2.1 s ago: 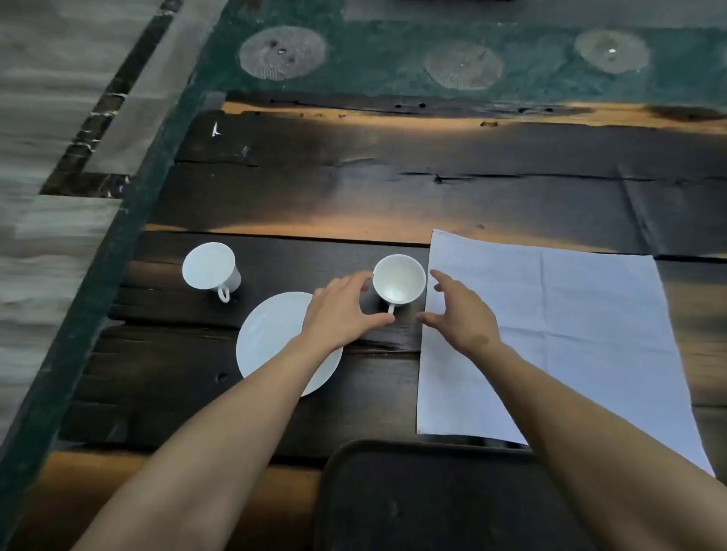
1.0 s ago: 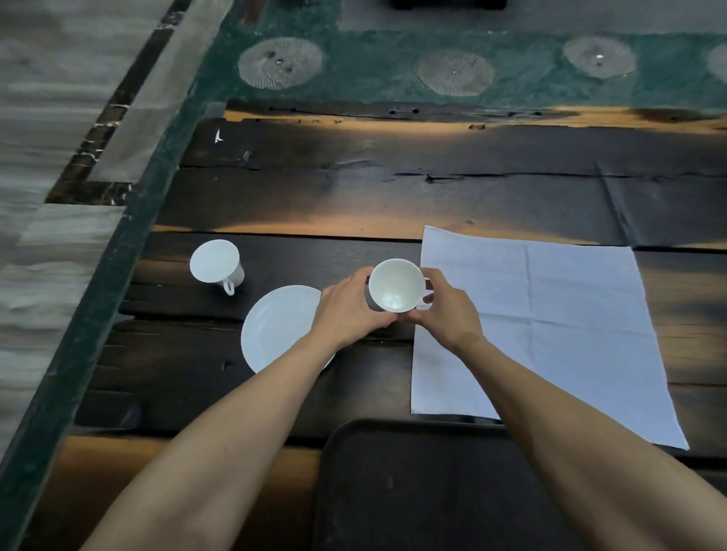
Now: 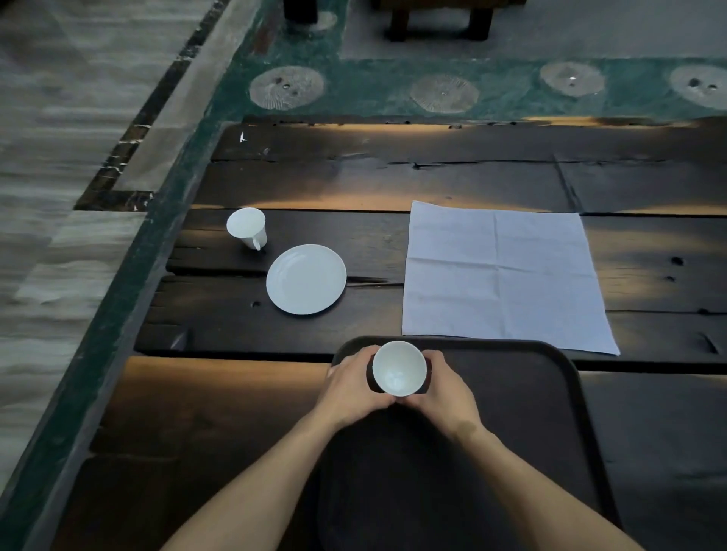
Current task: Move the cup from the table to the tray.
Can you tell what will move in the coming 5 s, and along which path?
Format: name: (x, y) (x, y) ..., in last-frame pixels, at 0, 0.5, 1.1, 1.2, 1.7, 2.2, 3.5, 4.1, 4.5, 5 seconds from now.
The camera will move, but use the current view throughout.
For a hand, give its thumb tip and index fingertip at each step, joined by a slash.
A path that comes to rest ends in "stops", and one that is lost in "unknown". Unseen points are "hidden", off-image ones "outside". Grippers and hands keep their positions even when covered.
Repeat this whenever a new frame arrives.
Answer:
white teacup: (248, 227) (248, 227) (248, 227) (248, 227) (248, 227) (248, 227) (248, 227) (251, 226) (265, 226) (353, 282)
left hand: (396, 398)/(385, 349) (380, 402)/(383, 351) (377, 404)/(367, 347) (375, 403)/(363, 348) (327, 383)/(318, 341) (265, 347)/(260, 318) (237, 248)/(226, 225) (245, 239)/(235, 221) (260, 241)/(247, 220) (348, 307)/(340, 276)
right hand: (391, 400)/(416, 361) (383, 402)/(410, 367) (393, 415)/(422, 375) (397, 421)/(424, 395) (331, 426)/(348, 421) (290, 345)/(301, 335) (269, 240)/(274, 220) (258, 237)/(269, 218) (273, 242)/(287, 220) (366, 304)/(382, 274)

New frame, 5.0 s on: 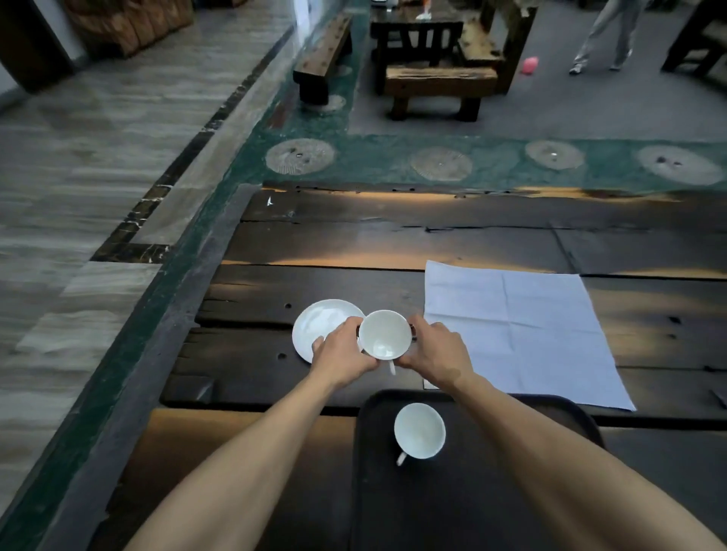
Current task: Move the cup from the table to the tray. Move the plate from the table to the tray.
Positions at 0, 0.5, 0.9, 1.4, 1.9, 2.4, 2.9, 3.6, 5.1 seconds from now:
white teacup: (385, 336) (524, 396) (545, 428) (535, 432) (532, 437) (534, 432) stops
left hand: (382, 360)/(373, 330) (542, 434)/(509, 383) (561, 462)/(533, 413) (550, 461)/(523, 416) (544, 463)/(517, 420) (534, 468)/(509, 424) (510, 487)/(493, 473) (374, 488)/(369, 478) (298, 342)/(292, 326)
right hand: (398, 356)/(411, 329) (535, 423)/(539, 380) (558, 455)/(555, 412) (544, 459)/(547, 421) (542, 465)/(548, 426) (546, 467)/(548, 435) (540, 503)/(542, 501) (396, 484)/(406, 485) (358, 343)/(367, 326)

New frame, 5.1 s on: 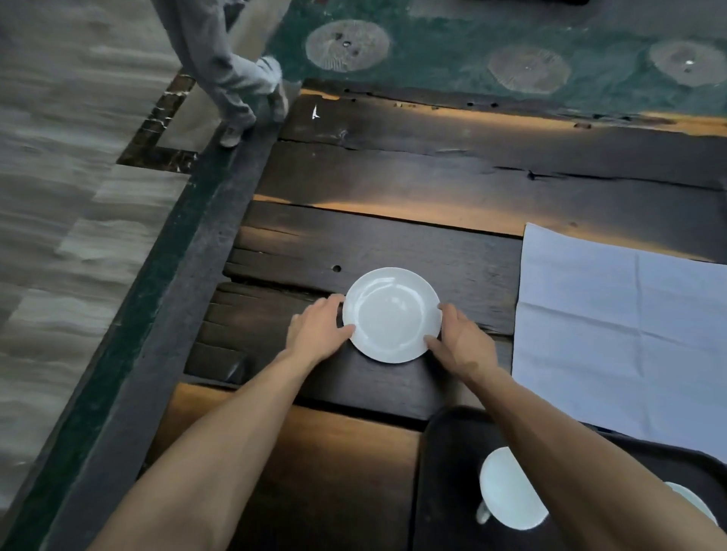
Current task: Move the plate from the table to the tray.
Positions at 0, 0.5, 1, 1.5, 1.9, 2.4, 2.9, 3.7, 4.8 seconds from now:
small white plate: (392, 315) (392, 315) (390, 321) (389, 346) (384, 397) (398, 494) outside outside outside
left hand: (351, 325)/(343, 301) (350, 326)/(351, 297) (346, 334)/(350, 302) (334, 371)/(341, 332) (321, 438)/(327, 386) outside/(341, 501) outside outside outside
right hand: (429, 336)/(441, 312) (431, 337)/(437, 303) (431, 345)/(437, 309) (437, 383)/(444, 337) (445, 456)/(446, 396) outside/(469, 497) outside outside outside

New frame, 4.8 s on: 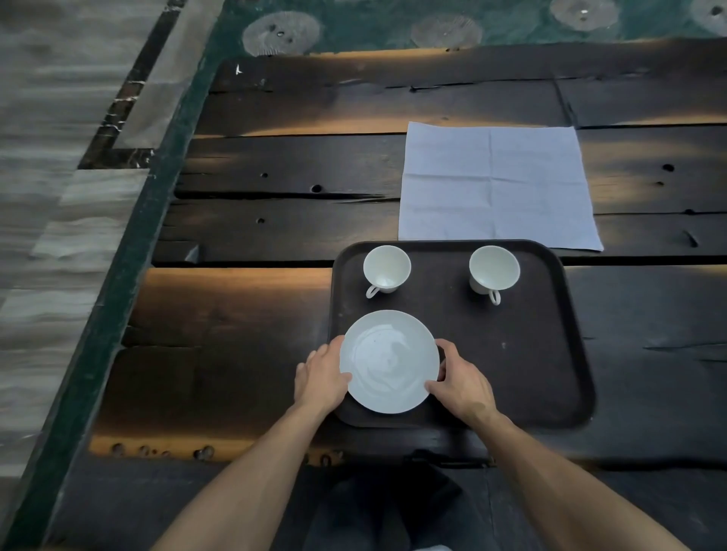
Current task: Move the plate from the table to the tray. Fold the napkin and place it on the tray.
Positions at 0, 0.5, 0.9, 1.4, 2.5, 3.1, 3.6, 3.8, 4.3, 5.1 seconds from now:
white cloth napkin: (491, 180) (491, 180) (491, 180) (491, 180) (491, 180) (491, 180) (491, 180) (491, 180) (491, 180) (503, 165)
left hand: (343, 372)/(344, 339) (339, 368)/(340, 345) (347, 359)/(347, 334) (375, 312)/(373, 288) (457, 195)/(451, 182) (425, 176)/(423, 167) (427, 175)/(426, 170) (422, 174)/(422, 177) (420, 172)/(420, 177) (422, 131)/(418, 138)
right hand: (431, 386)/(432, 346) (434, 384)/(435, 345) (432, 373)/(439, 341) (462, 332)/(469, 314) (585, 192)/(580, 185) (560, 179)/(555, 171) (544, 182)/(541, 181) (550, 182)/(549, 183) (555, 178)/(555, 182) (581, 142)/(594, 150)

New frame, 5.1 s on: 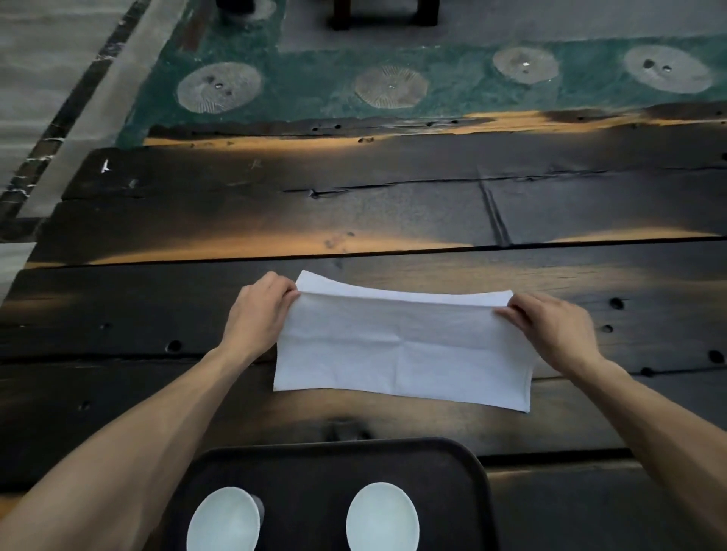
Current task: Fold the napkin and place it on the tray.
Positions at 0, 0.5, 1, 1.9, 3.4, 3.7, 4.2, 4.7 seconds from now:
white cloth napkin: (401, 339) (411, 344) (392, 341) (389, 342) (453, 342) (458, 343) (458, 344) (452, 343)
left hand: (294, 290)/(291, 296) (275, 270)/(275, 285) (289, 286)/(288, 296) (284, 321)/(282, 320) (453, 303)/(457, 292) (468, 295)/(472, 290) (458, 293)/(462, 293) (436, 325)/(421, 291)
right hand: (500, 309)/(519, 316) (529, 295)/(547, 315) (489, 294)/(489, 298) (356, 378)/(355, 351) (503, 363)/(491, 360) (510, 367)/(509, 352) (509, 362)/(518, 344) (467, 336)/(476, 304)

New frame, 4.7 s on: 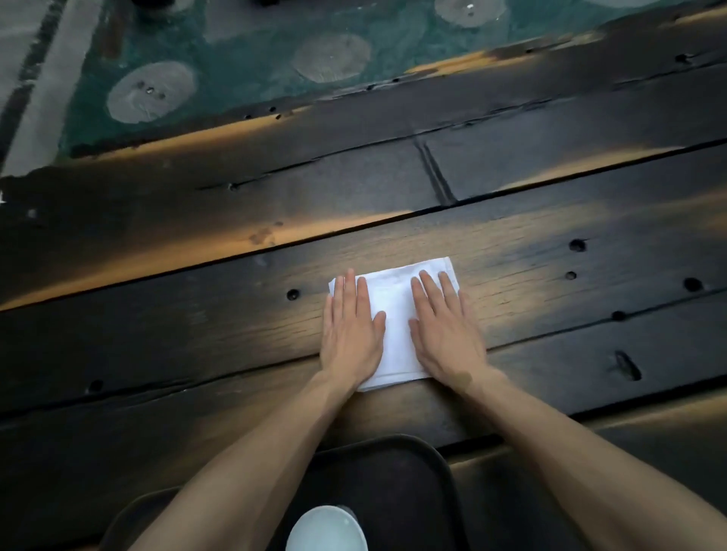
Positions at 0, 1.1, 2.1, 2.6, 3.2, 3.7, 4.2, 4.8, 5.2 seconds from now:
white cloth napkin: (395, 324) (395, 324) (395, 324) (412, 338) (404, 320) (404, 333) stops
left hand: (378, 310)/(357, 275) (378, 304)/(350, 272) (379, 334)/(351, 297) (356, 310)/(350, 290) (337, 293)/(342, 279) (351, 356)/(366, 321) (364, 359)/(369, 321) (390, 336)/(385, 295) (401, 327)/(394, 291)
right hand: (414, 316)/(419, 278) (401, 301)/(413, 261) (420, 320)/(430, 283) (439, 294)/(426, 271) (471, 274)/(445, 264) (471, 353)/(446, 311) (450, 354)/(450, 313) (415, 329)/(418, 291) (407, 329)/(408, 295)

